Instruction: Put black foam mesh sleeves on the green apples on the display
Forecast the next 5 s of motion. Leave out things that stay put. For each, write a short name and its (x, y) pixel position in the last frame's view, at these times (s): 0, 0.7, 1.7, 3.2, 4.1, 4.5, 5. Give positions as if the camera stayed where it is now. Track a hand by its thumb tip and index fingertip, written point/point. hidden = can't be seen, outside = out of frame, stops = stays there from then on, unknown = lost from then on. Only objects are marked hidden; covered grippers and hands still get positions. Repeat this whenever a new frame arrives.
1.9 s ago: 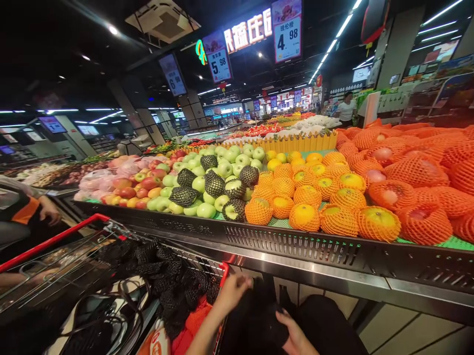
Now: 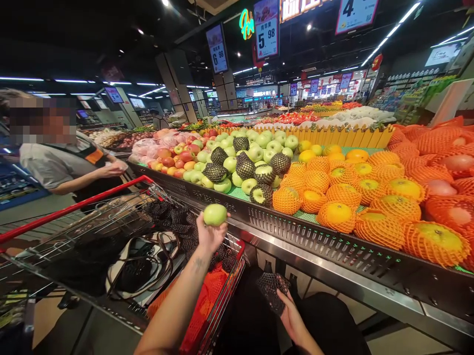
black foam mesh sleeve: (272, 291) outside outside (304, 335) (268, 328) (276, 322) (273, 315)
green apple: (215, 215) (282, 285) (287, 334) (303, 329) (269, 326) (274, 322) (273, 317)
left hand: (206, 210)/(223, 211) (289, 308)/(275, 267) (283, 347)/(290, 318) (284, 318)/(274, 316) (284, 341)/(267, 299) (286, 350)/(272, 295) (276, 333)/(263, 288)
right hand: (279, 290)/(278, 280) (253, 354)/outside (297, 329)/(302, 338) (323, 327)/(301, 317) (290, 342)/(285, 325) (294, 331)/(291, 320) (286, 333)/(284, 322)

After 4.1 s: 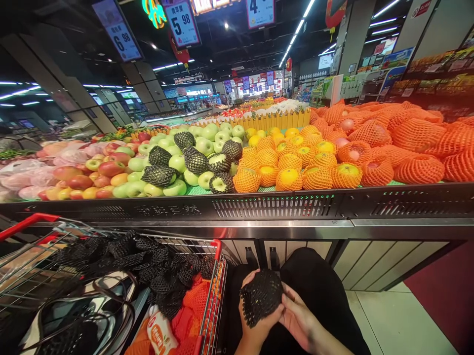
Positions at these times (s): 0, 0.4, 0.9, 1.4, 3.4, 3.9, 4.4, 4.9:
black foam mesh sleeve: (261, 297) (266, 288) (263, 284) (262, 288) hidden (181, 190) (180, 180) (185, 183)
green apple: (261, 295) (265, 289) (263, 286) (262, 289) hidden (181, 190) (180, 180) (184, 183)
right hand: (282, 294)/(275, 285) (283, 284)/(278, 279) (276, 290)/(274, 284) (275, 291)/(275, 287) (268, 291)/(268, 282) (272, 285)/(269, 282) stops

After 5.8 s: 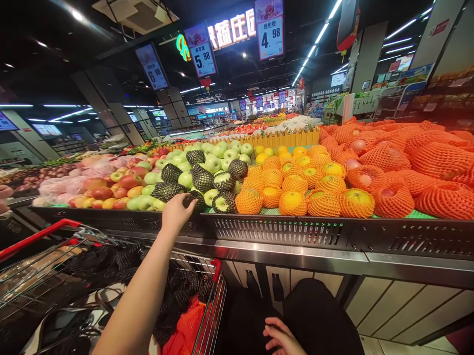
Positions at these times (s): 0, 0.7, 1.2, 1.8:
black foam mesh sleeve: hidden hidden (184, 288) (203, 293)
left hand: (196, 199)/(190, 195) (180, 218)/(173, 209) (186, 297)/(183, 298) (197, 309)/(190, 307)
right hand: (267, 324)/(264, 322) (270, 326)/(267, 323) (264, 335)/(262, 331) (264, 331)/(259, 329)

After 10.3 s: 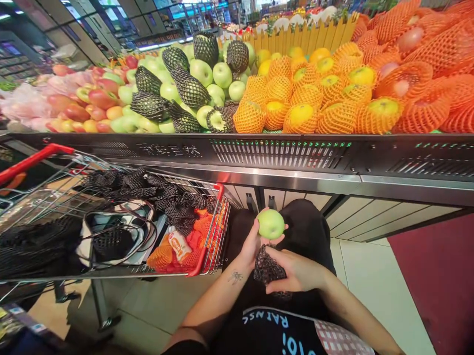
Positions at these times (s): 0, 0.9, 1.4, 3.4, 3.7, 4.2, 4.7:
black foam mesh sleeve: (270, 269) (266, 262) (253, 264) (280, 232) (281, 235) (276, 233) (281, 239)
green apple: (271, 224) (280, 234) (269, 227) (280, 232) (279, 232) (273, 227) (280, 239)
left hand: (258, 216)/(272, 211) (267, 239)/(271, 228) (274, 242)/(252, 215) unknown
right hand: (266, 296)/(267, 271) (258, 279)/(260, 260) (245, 275)/(245, 265) (297, 221)/(290, 217) (294, 217)/(286, 212) (287, 221)/(288, 229) (285, 224)/(290, 216)

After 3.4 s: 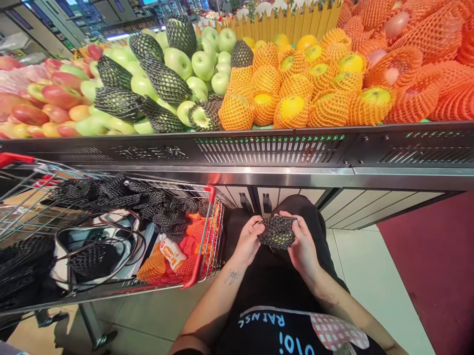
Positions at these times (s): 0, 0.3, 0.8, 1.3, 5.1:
black foam mesh sleeve: (278, 233) (279, 235) (273, 233) (279, 240) (268, 232)
green apple: (278, 233) (276, 232) (270, 227) (278, 240) (268, 232)
right hand: (294, 220)/(286, 216) (291, 216)/(282, 211) (284, 221)/(285, 228) (282, 224)/(286, 215) unknown

